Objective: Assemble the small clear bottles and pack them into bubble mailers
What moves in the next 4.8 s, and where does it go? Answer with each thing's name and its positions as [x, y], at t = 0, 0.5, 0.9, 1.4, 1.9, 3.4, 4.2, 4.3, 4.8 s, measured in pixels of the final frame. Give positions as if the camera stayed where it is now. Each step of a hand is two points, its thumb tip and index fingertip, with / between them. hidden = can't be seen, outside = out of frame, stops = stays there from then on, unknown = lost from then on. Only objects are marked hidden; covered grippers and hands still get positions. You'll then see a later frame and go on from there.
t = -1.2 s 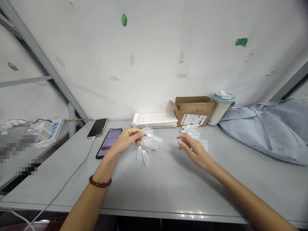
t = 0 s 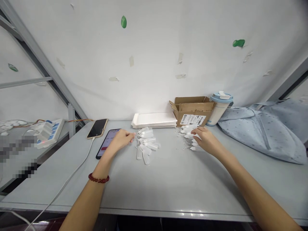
small clear bottle with white cap: hidden hidden [189, 140] [178, 143] [174, 148] [173, 149] [170, 151] [170, 150] [151, 130]
left hand: [137, 134]/[133, 142] [138, 132]/[137, 138] [142, 130]/[140, 140] [162, 146]/[164, 143] [164, 144]/[165, 156] [165, 146]/[168, 157] [166, 147]/[163, 155] [166, 147]/[163, 155] [143, 129]/[142, 135]
right hand: [194, 135]/[191, 135] [191, 138]/[187, 136] [188, 140]/[183, 139] [179, 145]/[173, 142] [177, 148]/[170, 145] [177, 152]/[169, 148] [177, 152]/[167, 149] [177, 152]/[167, 149] [179, 142]/[176, 135]

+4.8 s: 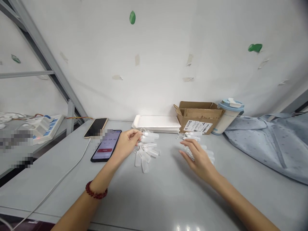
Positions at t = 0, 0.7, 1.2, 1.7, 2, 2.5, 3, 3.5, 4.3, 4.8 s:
small clear bottle with white cap: hidden [192, 140] [189, 141] [180, 146] [178, 150] [177, 152] [177, 152] [176, 157] [155, 133] [148, 134]
left hand: [144, 133]/[143, 139] [139, 135]/[140, 137] [142, 135]/[144, 136] [159, 149]/[162, 143] [162, 149]/[163, 155] [164, 148]/[165, 158] [165, 148]/[166, 158] [166, 154]/[165, 164] [146, 134]/[146, 141] [140, 133]/[141, 134]
right hand: [183, 151]/[180, 143] [190, 142]/[186, 138] [189, 143]/[185, 139] [182, 149]/[178, 142] [181, 153]/[175, 147] [181, 155]/[174, 149] [182, 156]/[173, 150] [181, 160]/[172, 155] [183, 149]/[180, 140] [201, 135]/[196, 131]

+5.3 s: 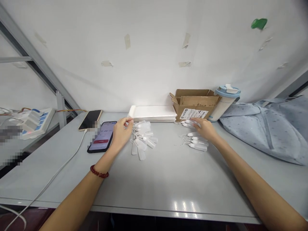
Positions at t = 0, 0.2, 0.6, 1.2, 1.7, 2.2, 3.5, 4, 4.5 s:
small clear bottle with white cap: [193, 122] [193, 121] [182, 123] [172, 135] [171, 135] [170, 139] hidden hidden hidden
small clear bottle with white cap: hidden hidden hidden hidden hidden hidden [196, 133] [188, 128] [172, 141]
left hand: [132, 121]/[133, 120] [132, 121]/[133, 120] [145, 128]/[148, 124] [157, 134]/[158, 139] [157, 134]/[157, 140] [159, 138]/[159, 146] [133, 121]/[133, 125] [140, 124]/[142, 124] [156, 140]/[160, 140]
right hand: [194, 123]/[190, 120] [195, 121]/[191, 119] [185, 125]/[183, 122] [177, 137]/[172, 133] [177, 138]/[171, 134] [177, 142]/[169, 137] [197, 133]/[192, 132] [187, 130]/[184, 128] [176, 143]/[169, 138]

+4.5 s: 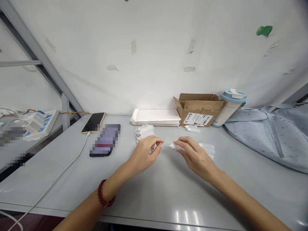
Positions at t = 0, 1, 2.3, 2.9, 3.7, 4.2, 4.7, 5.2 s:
small clear bottle with white cap: [177, 147] [178, 148] [177, 148] [177, 149] [175, 153] [173, 145] [172, 150] [149, 138]
left hand: [161, 145]/[164, 145] [166, 146]/[167, 153] [165, 146]/[165, 154] [165, 146]/[164, 154] [166, 151]/[167, 158] [160, 143]/[160, 150] [163, 148]/[162, 156] [139, 136]/[137, 142]
right hand: [181, 148]/[174, 143] [182, 150]/[174, 145] [182, 150]/[174, 145] [182, 151]/[173, 146] [181, 155]/[172, 152] [181, 150]/[176, 142] [181, 152]/[174, 146] [194, 137]/[192, 137]

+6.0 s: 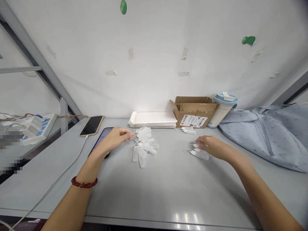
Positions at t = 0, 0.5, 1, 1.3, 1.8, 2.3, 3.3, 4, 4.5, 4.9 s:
small clear bottle with white cap: [201, 147] [194, 140] [176, 146] [175, 148] [175, 149] [173, 152] [173, 154] [171, 160] [155, 139] [147, 140]
left hand: [134, 134]/[134, 139] [142, 132]/[141, 139] [159, 147]/[160, 144] [159, 148]/[161, 150] [159, 150]/[160, 152] [160, 150]/[162, 156] [161, 151]/[162, 157] [162, 159]/[162, 168] [148, 141]/[145, 149] [140, 138]/[137, 146]
right hand: [201, 145]/[196, 144] [193, 142]/[189, 140] [178, 149]/[171, 144] [179, 150]/[170, 146] [178, 150]/[169, 147] [176, 153]/[167, 151] [176, 153]/[168, 152] [173, 159]/[164, 158] [183, 147]/[178, 141] [202, 150]/[199, 147]

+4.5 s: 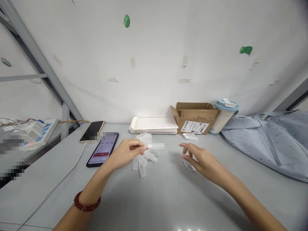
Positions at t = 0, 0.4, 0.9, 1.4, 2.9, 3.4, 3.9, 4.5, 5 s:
small clear bottle with white cap: [156, 146] [148, 147] [147, 148] hidden hidden hidden hidden hidden hidden
small clear bottle with white cap: [209, 166] [209, 166] [205, 157] [176, 160] [176, 165] [175, 161] [172, 164] [170, 166] [141, 128]
left hand: [149, 148]/[145, 157] [140, 145]/[137, 153] [139, 143]/[138, 147] [157, 156]/[159, 152] [163, 159]/[163, 164] [163, 159]/[163, 164] [163, 163]/[164, 169] [164, 164]/[164, 171] [133, 131]/[133, 132]
right hand: [185, 155]/[179, 148] [204, 158]/[201, 154] [203, 157]/[203, 159] [179, 164]/[171, 159] [176, 166]/[168, 162] [176, 167]/[167, 162] [174, 169]/[165, 166] [172, 168]/[165, 165] [188, 162]/[186, 155]

